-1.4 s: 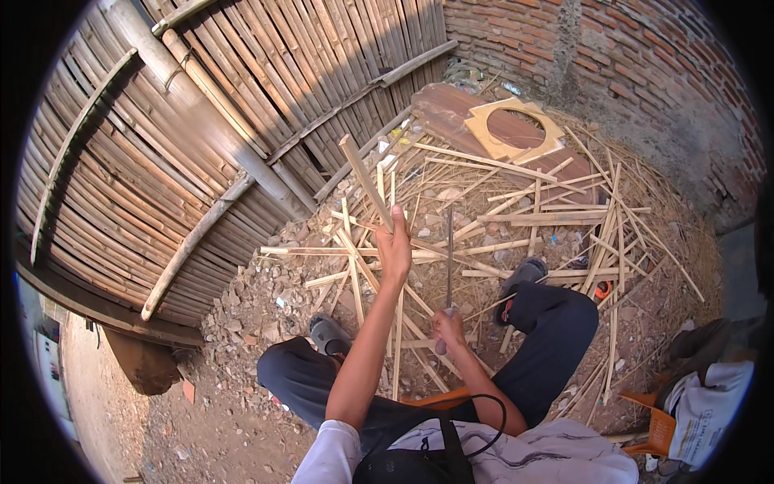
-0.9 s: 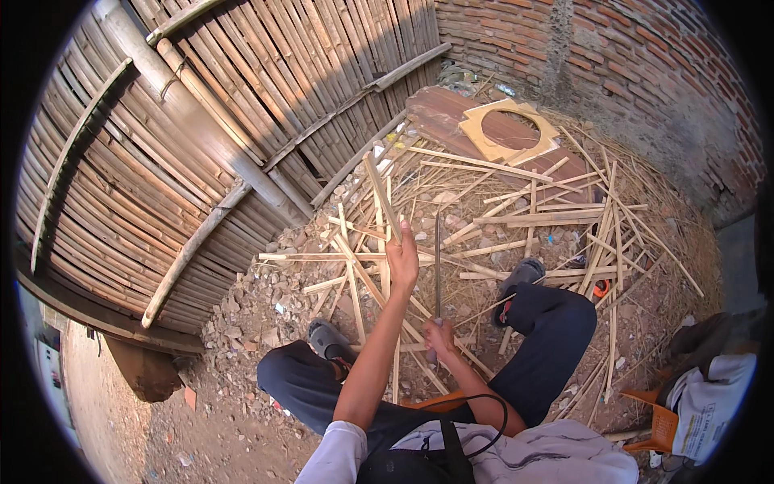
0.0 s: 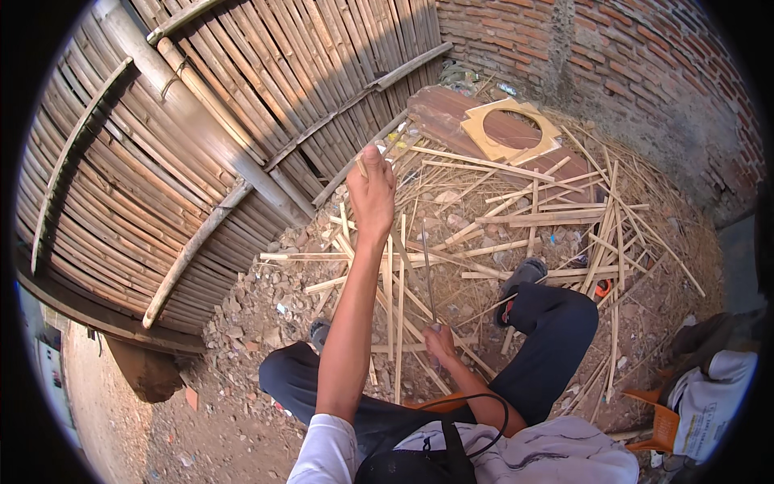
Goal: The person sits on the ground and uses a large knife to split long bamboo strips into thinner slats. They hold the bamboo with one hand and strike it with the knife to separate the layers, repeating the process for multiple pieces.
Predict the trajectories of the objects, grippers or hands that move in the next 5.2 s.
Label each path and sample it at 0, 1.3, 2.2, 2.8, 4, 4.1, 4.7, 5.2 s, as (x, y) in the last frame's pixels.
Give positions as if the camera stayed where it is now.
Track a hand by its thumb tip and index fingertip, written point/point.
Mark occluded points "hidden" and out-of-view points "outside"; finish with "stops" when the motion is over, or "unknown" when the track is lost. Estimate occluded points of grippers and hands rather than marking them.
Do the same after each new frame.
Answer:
large knife: (431, 294) (438, 276) (416, 296) (411, 290) (421, 300) (418, 288) (415, 281) (419, 286)
long bamboo strip: (398, 246) (400, 258) (389, 260) stops
left hand: (361, 149)/(379, 182) (368, 151)/(381, 190) (353, 153)/(369, 192) (348, 161)/(365, 198) (352, 172)/(379, 205) (349, 171)/(378, 206) (352, 176)/(366, 216) (352, 180)/(365, 220)

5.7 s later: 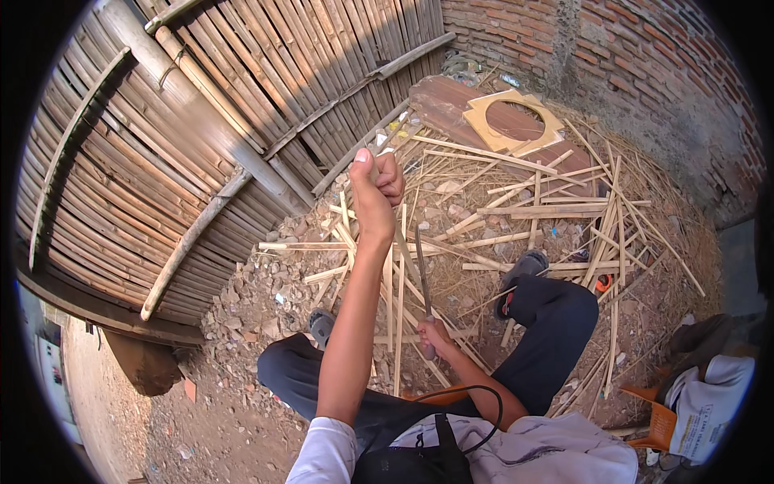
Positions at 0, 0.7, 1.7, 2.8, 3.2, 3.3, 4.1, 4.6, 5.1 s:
large knife: (424, 284) (420, 287) (417, 279) (404, 271) (473, 273) (476, 257) (507, 221) (523, 221) (520, 220)
long bamboo strip: (403, 247) (405, 252) (402, 253) (358, 252) (313, 284) (296, 270) (395, 320) (380, 331) (384, 337)
left hand: (365, 146)/(378, 185) (372, 144)/(387, 184) (373, 149)/(386, 190) (224, 201)/(269, 233) (87, 386)/(107, 396) (106, 409)/(121, 413) (197, 420)/(211, 424) (213, 428)/(223, 430) (214, 421)/(216, 410)
right hand: (419, 327)/(426, 330) (421, 329)/(427, 332) (422, 325)/(425, 328) (417, 314)/(422, 314) (462, 294)/(462, 300) (463, 283)/(462, 292) (491, 247)/(465, 245) (490, 256)/(487, 271) (499, 251)/(494, 264)

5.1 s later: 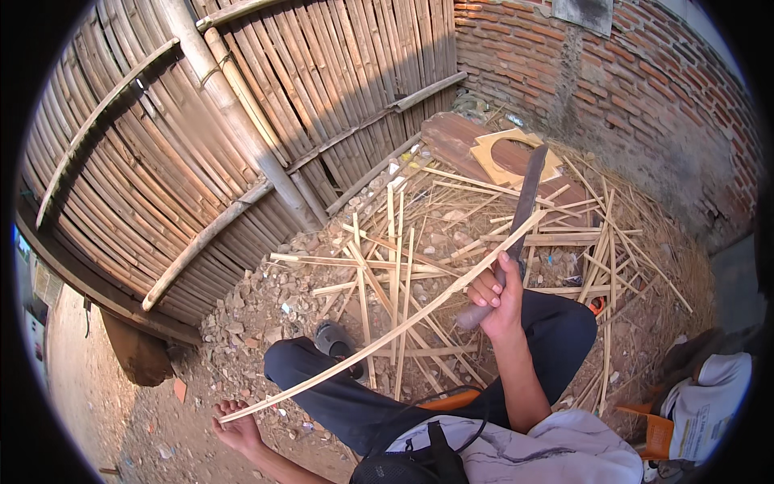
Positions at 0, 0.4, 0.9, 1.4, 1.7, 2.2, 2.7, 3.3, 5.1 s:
large knife: (519, 227) (542, 214) (586, 184) (516, 184) (499, 179) (450, 235) (427, 230) (412, 258) (401, 239)
long bamboo strip: (399, 330) (406, 303) (481, 222) (460, 246) (458, 241) (446, 246) (428, 236) (418, 240) (412, 238)
left hand: (212, 414)/(216, 403) (212, 383)/(209, 375) (379, 267)/(367, 226) (486, 220)/(486, 181) (479, 187)/(481, 174) (455, 183)/(458, 174) (424, 183)/(426, 175) (411, 183)/(409, 179) (396, 188)/(395, 183)
right hand: (502, 254)/(498, 264) (527, 226)/(515, 226) (548, 190)/(532, 183) (470, 231)/(467, 232) (475, 224)/(469, 229) (462, 270)/(441, 297) (439, 265)/(428, 295) (423, 278)/(416, 304) (408, 296)/(415, 300)

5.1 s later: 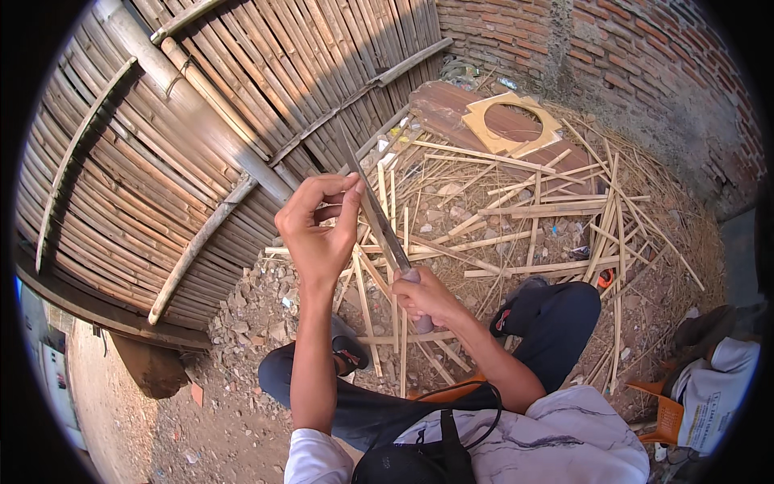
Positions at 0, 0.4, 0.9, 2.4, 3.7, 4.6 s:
large knife: (383, 230) (378, 225) (384, 249) (392, 252) (374, 257) (383, 273)
long bamboo strip: (382, 240) (376, 234) (372, 235) (375, 238) (364, 249) (366, 248)
left hand: (358, 184)/(356, 178) (350, 186)/(346, 182) (342, 175)/(347, 164) (331, 159)/(334, 207) (296, 171)/(322, 191) (301, 177)/(320, 202)
right hand: (396, 291)/(404, 295) (391, 290)/(398, 292) (411, 310)/(419, 311) (403, 304)/(410, 305) (381, 313)/(388, 320) (390, 318)/(394, 320)

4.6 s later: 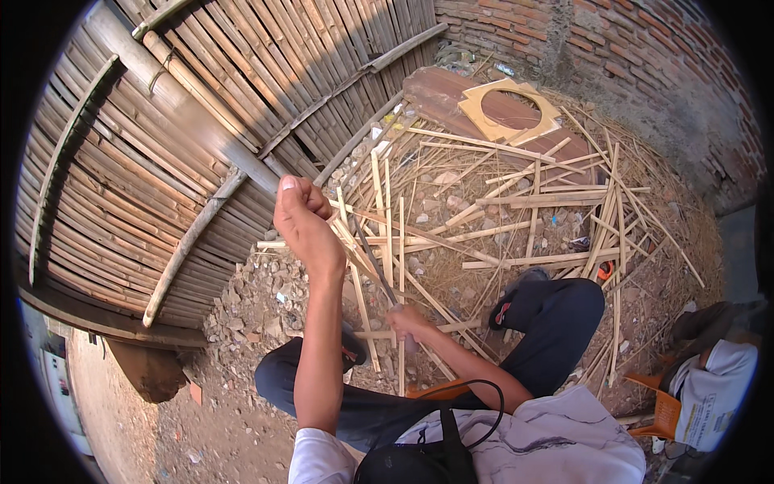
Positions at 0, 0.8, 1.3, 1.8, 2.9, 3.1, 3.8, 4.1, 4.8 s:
large knife: (377, 269) (386, 271) (410, 302) (413, 314) (452, 265) (437, 265) (472, 241) (504, 230) (486, 227)
long bamboo strip: (359, 253) (362, 260) (369, 267) (374, 267) (369, 332) (386, 314) (440, 251) (462, 226) (441, 214)
left hand: (286, 177)/(308, 203) (287, 177)/(304, 210) (284, 183)/(301, 216) (291, 188)/(301, 223) (290, 399)/(293, 390) (306, 350)/(313, 348) (267, 309)/(260, 290) (280, 333)/(285, 333) (321, 280)/(308, 285)
right hand: (386, 316)/(390, 317) (397, 318)/(401, 318) (421, 337)/(424, 339) (429, 345)/(435, 344) (435, 284)/(427, 283) (424, 299)/(410, 293) (447, 290)/(445, 285) (467, 276)/(466, 272) (456, 280)/(454, 278)

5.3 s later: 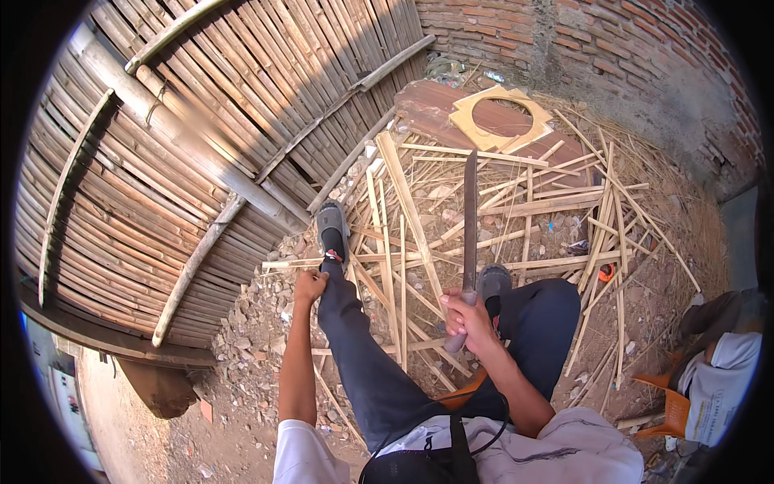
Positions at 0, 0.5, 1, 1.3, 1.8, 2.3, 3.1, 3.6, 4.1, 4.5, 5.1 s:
large knife: (469, 248) (457, 254) (462, 253) (481, 251) (457, 255) (449, 234) (475, 107) (351, 267) (367, 216) (400, 179) (437, 155)
long bamboo strip: (421, 242) (410, 246) (413, 244) (433, 241) (406, 244) (404, 232) (305, 175) (400, 253) (396, 273) (397, 283) (416, 297)
left hand: (326, 273)/(320, 279) (308, 267)/(304, 268) (334, 291)/(339, 300) (330, 340)/(337, 362) (339, 287)/(341, 279) (429, 330)/(429, 305) (291, 212)/(297, 241) (376, 323)/(383, 342) (375, 348)/(382, 371) (374, 361)/(380, 385) (376, 374)/(389, 375)
right hand: (444, 299)/(445, 295) (436, 303)/(435, 300) (439, 303)/(440, 301) (456, 306)/(453, 301) (433, 307)/(434, 307) (423, 282)/(430, 288) (497, 195)/(494, 217) (414, 293)/(434, 273) (425, 248)/(444, 236) (447, 220)/(465, 215) (441, 221)/(453, 237)

